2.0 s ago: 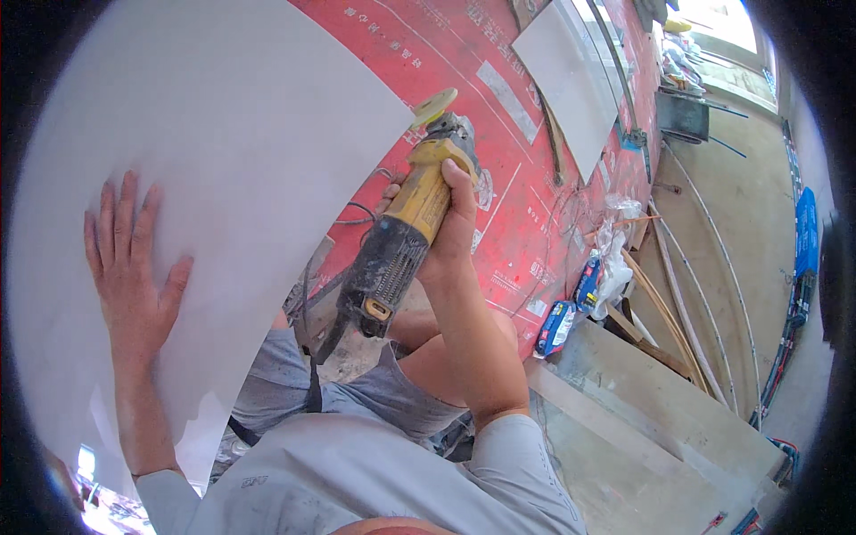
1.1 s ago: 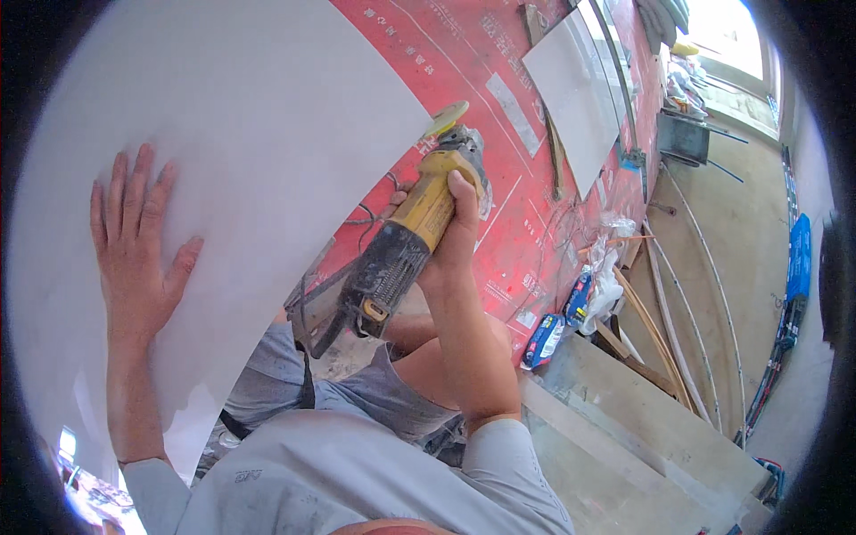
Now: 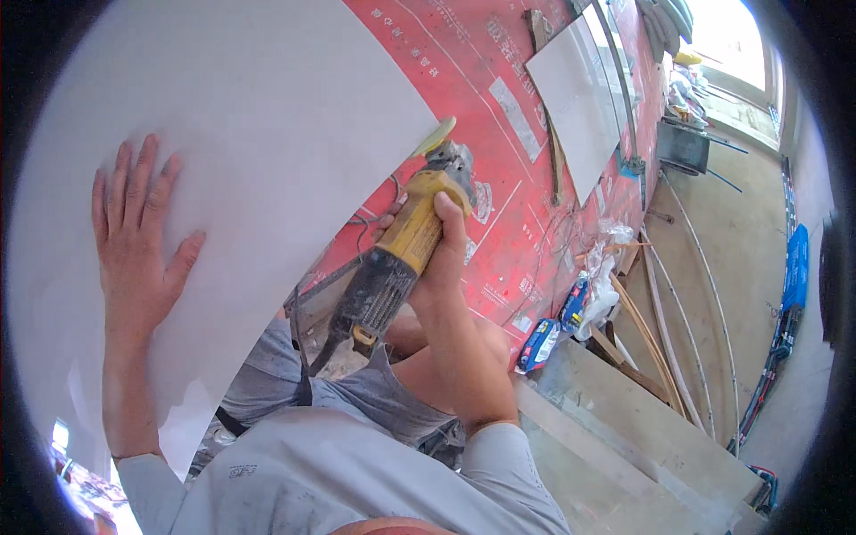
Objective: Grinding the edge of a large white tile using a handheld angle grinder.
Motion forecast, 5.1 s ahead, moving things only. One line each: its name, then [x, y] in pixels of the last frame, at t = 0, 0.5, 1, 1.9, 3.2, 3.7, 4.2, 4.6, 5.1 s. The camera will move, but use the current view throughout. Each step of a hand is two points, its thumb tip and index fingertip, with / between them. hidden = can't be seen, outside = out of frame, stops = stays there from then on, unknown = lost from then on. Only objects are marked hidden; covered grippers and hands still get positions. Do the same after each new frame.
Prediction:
yellow and black angle grinder: [408, 238] [398, 243] [413, 224] [346, 247] [383, 216] [367, 234] [368, 233] [378, 222] [368, 233]
right hand: [443, 196]/[406, 198] [433, 198]/[397, 200] [456, 177]/[420, 174] [345, 240]/[354, 219] [399, 201]/[387, 183] [396, 211]/[382, 195] [404, 204]/[382, 191] [405, 203]/[383, 192] [403, 196]/[392, 182]

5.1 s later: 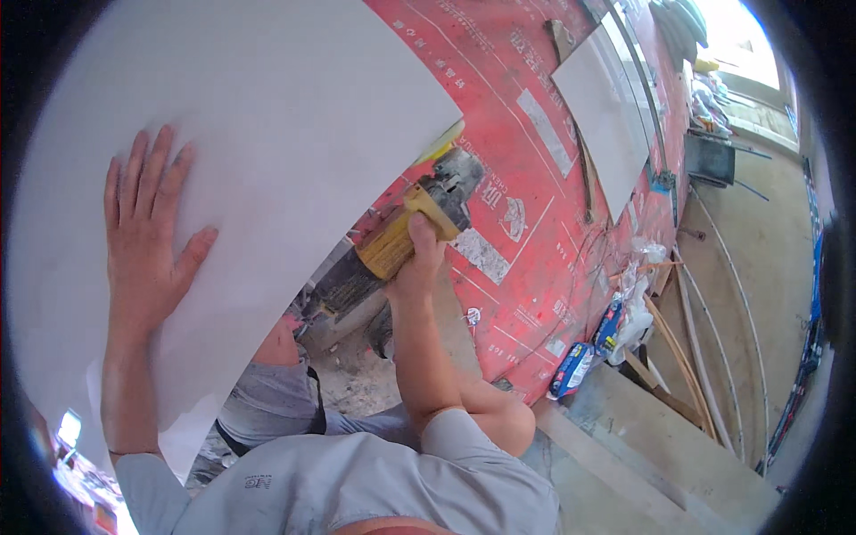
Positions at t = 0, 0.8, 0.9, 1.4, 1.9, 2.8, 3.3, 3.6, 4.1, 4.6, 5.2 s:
yellow and black angle grinder: [391, 243] [381, 231] [374, 231] [394, 206] [383, 226] [363, 239] [383, 230] [415, 210] [390, 237] [387, 257] [433, 200]
right hand: [428, 204]/[416, 190] [406, 213]/[393, 197] [400, 205]/[390, 190] [406, 191]/[401, 177] [392, 200]/[398, 183] [380, 223]/[377, 203] [417, 192]/[408, 176] [447, 186]/[429, 171] [416, 225]/[394, 207] [422, 220]/[413, 201] [464, 180]/[446, 168]

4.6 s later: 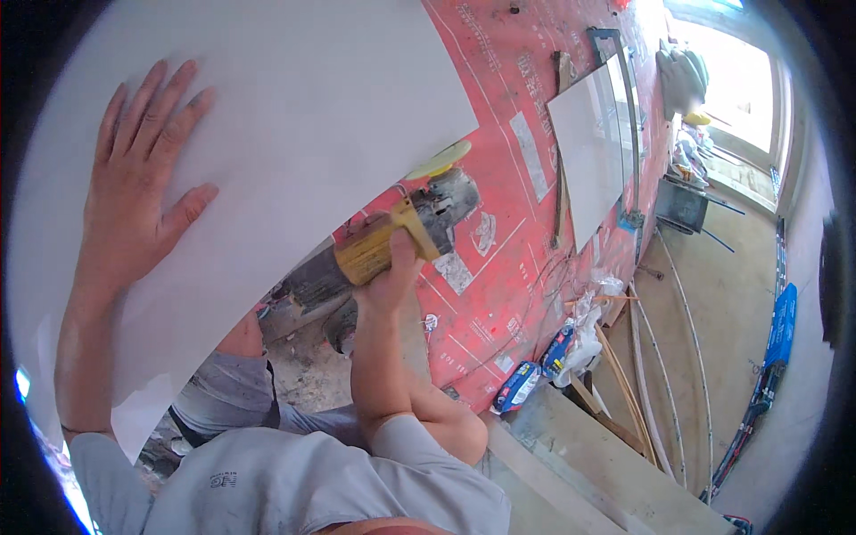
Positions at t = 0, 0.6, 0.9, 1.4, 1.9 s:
yellow and black angle grinder: [370, 250] [422, 202] [353, 245] [365, 226] [395, 201]
right hand: [413, 219]/[404, 199] [457, 188]/[440, 173] [363, 235]/[372, 215] [388, 192]/[394, 174] [412, 181]/[418, 164]

